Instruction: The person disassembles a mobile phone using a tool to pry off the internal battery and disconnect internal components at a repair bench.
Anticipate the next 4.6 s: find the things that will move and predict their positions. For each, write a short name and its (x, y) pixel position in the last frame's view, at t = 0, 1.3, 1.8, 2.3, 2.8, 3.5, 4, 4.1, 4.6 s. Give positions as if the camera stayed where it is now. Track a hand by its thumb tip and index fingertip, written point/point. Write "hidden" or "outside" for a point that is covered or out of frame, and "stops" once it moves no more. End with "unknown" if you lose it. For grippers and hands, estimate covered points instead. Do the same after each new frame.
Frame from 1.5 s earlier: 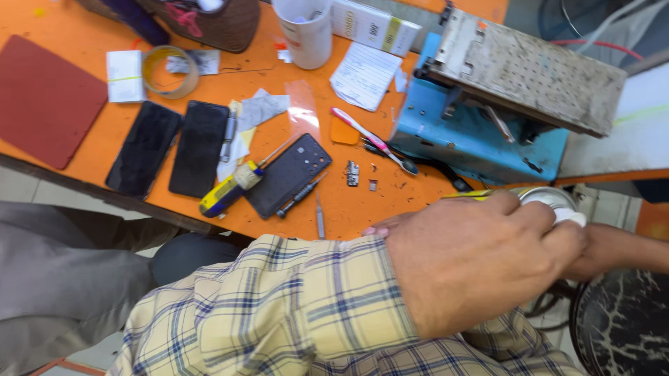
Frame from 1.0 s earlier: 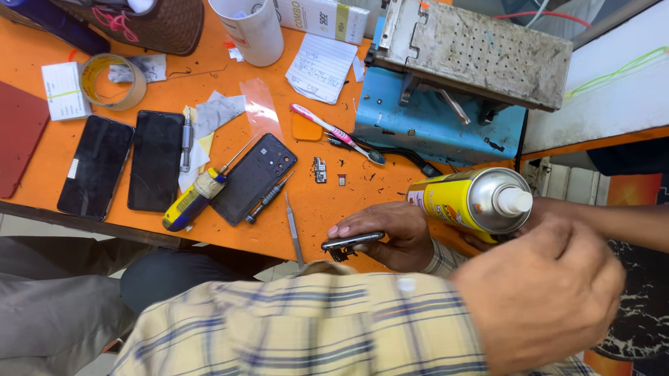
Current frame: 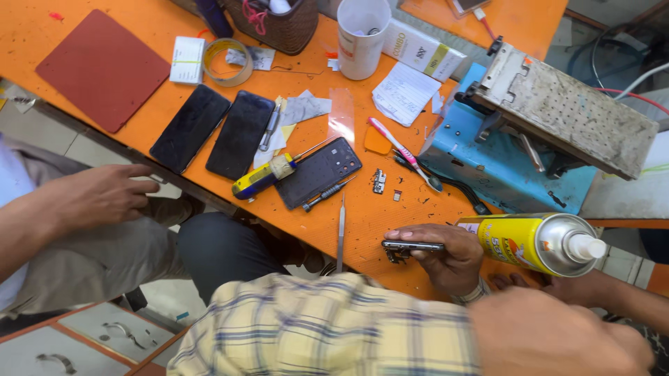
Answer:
opened black phone: (413, 248) (399, 242) (400, 242) (400, 244) (400, 245) (399, 244) (405, 243) stops
yellow squeeze bottle with black nozzle: hidden (316, 216) (312, 188) (321, 187) (324, 184) (318, 182) (358, 90) stops
left hand: (164, 197)/(164, 192) (325, 233)/(318, 204) (333, 229)/(349, 208) (338, 232)/(357, 209) (343, 234)/(363, 207) (334, 224)/(353, 203) (367, 102)/(350, 75) (372, 94)/(356, 69) (340, 173)/(348, 156)
right hand: (412, 250)/(407, 237) (398, 242)/(392, 230) (396, 242)/(391, 228) (394, 244)/(392, 230) (395, 245)/(392, 231) (395, 245)/(392, 231) (405, 245)/(399, 230) stops

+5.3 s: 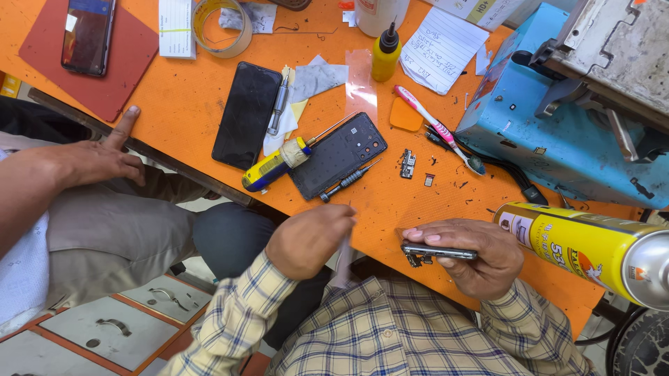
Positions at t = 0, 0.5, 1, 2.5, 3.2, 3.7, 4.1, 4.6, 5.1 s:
metal tweezers: (344, 256) (354, 318) (377, 318) (369, 278) (377, 302) (356, 263) (377, 297) (371, 293) (362, 291)
left hand: (351, 238)/(353, 225) (406, 295)/(398, 275) (418, 294)/(417, 271) (406, 272)/(414, 256) (424, 287)/(421, 269) (407, 261)/(408, 251) (409, 281)/(415, 265) (421, 284)/(420, 268) (411, 275)/(411, 261)
right hand: (433, 254)/(430, 236) (424, 260)/(423, 239) (423, 267)/(422, 241) (427, 264)/(425, 243) (425, 265)/(425, 244) (431, 260)/(430, 240) (426, 265)/(423, 244) stops

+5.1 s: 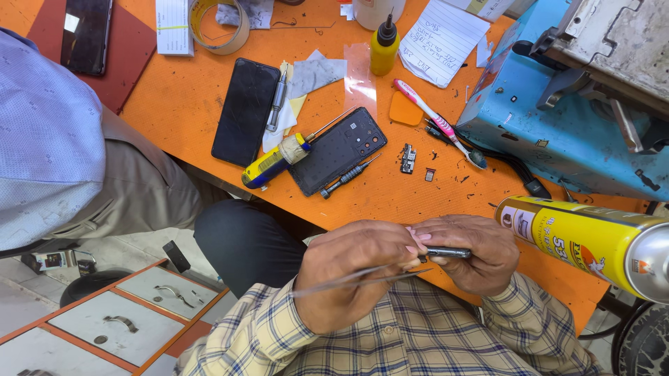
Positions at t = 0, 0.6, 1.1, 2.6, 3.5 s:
opened black phone: (443, 252) (449, 253) (443, 251) (442, 239) (431, 238)
metal tweezers: (358, 280) (381, 287) (354, 250) (349, 232) (335, 296)
left hand: (410, 266)/(410, 253) (423, 278)/(426, 260) (408, 256)/(407, 243) (383, 242)/(380, 229) (391, 286)/(385, 271)
right hand: (427, 258)/(425, 236) (428, 259)/(427, 235) (429, 256)/(429, 235) (441, 246)/(448, 203) (391, 259)/(450, 207)

